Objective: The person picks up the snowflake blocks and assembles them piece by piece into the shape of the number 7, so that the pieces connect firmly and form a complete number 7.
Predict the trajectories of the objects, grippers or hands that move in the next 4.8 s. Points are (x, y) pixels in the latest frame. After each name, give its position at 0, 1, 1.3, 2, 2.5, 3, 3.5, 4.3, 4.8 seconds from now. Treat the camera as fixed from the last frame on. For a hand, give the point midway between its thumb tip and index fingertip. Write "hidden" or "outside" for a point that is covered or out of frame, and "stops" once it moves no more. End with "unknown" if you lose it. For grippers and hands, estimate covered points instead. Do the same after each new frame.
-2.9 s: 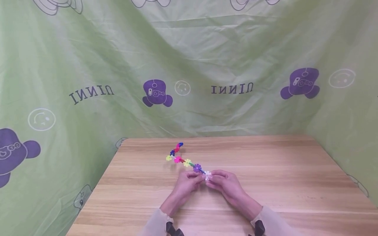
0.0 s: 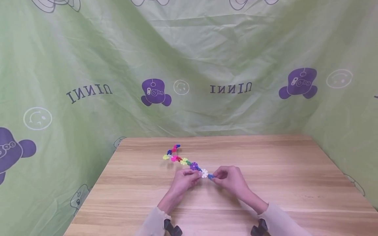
multicolored snowflake block chain: (180, 159) (179, 160) (179, 158) (185, 159) (197, 163) (207, 166) (211, 168) (215, 170) (217, 170)
light blue snowflake block: (211, 176) (208, 178) (207, 177) (210, 187) (219, 197) (225, 207) (227, 210) (225, 208) (212, 207)
left hand: (202, 174) (202, 177) (201, 176) (203, 182) (212, 191) (219, 200) (222, 203) (220, 202) (211, 190)
right hand: (213, 180) (209, 183) (209, 181) (210, 174) (212, 171) (212, 168) (213, 170) (215, 169) (217, 170)

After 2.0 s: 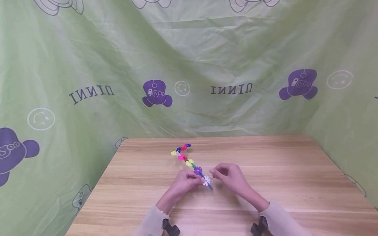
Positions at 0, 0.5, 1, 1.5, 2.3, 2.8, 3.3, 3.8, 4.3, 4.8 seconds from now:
multicolored snowflake block chain: (185, 159) (197, 163) (207, 167) (212, 169) (216, 170) (217, 170) (216, 172) (217, 174) (220, 172) (221, 172)
light blue snowflake block: (210, 187) (219, 198) (225, 207) (227, 210) (226, 209) (213, 208) (222, 215) (221, 218) (229, 214) (232, 210)
left hand: (204, 182) (213, 191) (220, 200) (223, 203) (221, 202) (211, 190) (195, 152) (197, 152) (196, 158) (196, 160)
right hand: (211, 174) (213, 171) (213, 169) (214, 170) (215, 170) (217, 171) (217, 176) (217, 178) (222, 179) (225, 178)

